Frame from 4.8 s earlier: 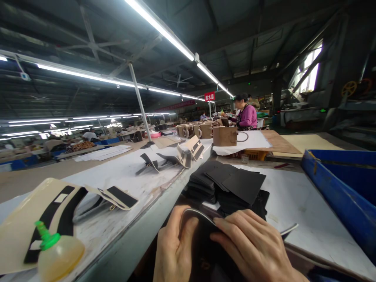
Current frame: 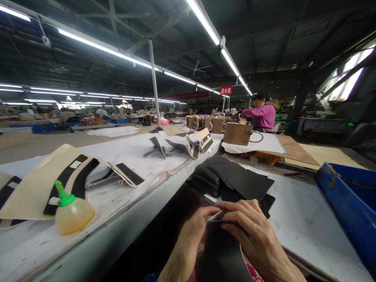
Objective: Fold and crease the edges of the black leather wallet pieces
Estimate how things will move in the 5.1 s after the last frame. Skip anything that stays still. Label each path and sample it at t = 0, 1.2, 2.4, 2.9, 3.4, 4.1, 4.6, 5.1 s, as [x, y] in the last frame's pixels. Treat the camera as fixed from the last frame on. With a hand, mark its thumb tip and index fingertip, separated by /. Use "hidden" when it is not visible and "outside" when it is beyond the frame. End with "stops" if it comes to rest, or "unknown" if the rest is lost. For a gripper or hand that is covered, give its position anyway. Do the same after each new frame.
black leather bag panel with handle and clasp: [222, 251] [225, 229] [237, 220] [244, 233] [243, 233] [244, 235] [249, 245] [225, 237]
left hand: [202, 213]/[216, 208] [220, 204]/[213, 206] [209, 241]/[230, 228] unknown
right hand: [225, 219]/[223, 223] [251, 248]/[251, 253] [243, 204]/[246, 217] [249, 213]/[263, 237] [244, 216]/[257, 235] [236, 208]/[242, 224] [249, 205]/[256, 222] unknown

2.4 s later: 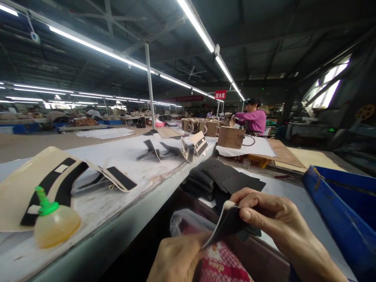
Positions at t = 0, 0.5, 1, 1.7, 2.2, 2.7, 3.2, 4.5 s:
black leather bag panel with handle and clasp: [230, 225] [236, 238] [235, 238] [236, 239] [241, 249] [218, 242] [154, 233] [212, 250]
right hand: [236, 208]/[239, 221] [241, 217]/[255, 241] [236, 220]/[249, 240] [228, 212]/[234, 228] [241, 209]/[248, 226] unknown

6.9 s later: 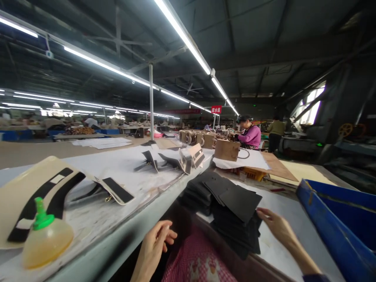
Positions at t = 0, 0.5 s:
left hand: [169, 222]/[172, 224] [180, 222]/[181, 225]
right hand: [254, 211]/[256, 210] [241, 215]/[241, 211]

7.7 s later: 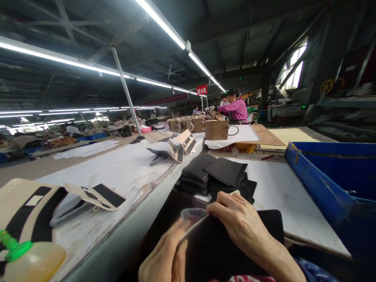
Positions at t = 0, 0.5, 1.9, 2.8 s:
black leather sheet: [220, 247] [212, 241] [213, 244] [236, 242]
cream-backed leather panel with black strips: [195, 226] [220, 205] hidden [225, 211]
left hand: [180, 237]/[185, 222] [188, 229]/[195, 217] [196, 224]/[203, 224] [200, 255]/[211, 232]
right hand: [216, 205]/[209, 215] [215, 214]/[216, 219] [210, 221]/[205, 219] [243, 205]/[249, 217]

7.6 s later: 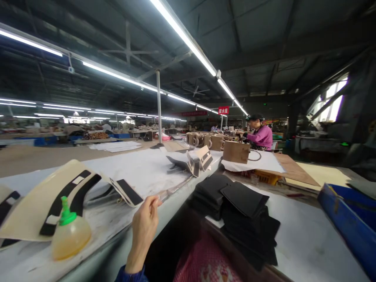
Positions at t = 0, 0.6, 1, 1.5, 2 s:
cream-backed leather panel with black strips: [182, 163] [182, 163] [180, 163] [160, 186] [161, 187]
left hand: [157, 199]/[159, 199] [159, 202]/[158, 197] [159, 201]/[158, 196] [165, 196]/[155, 199] [156, 195]/[152, 199]

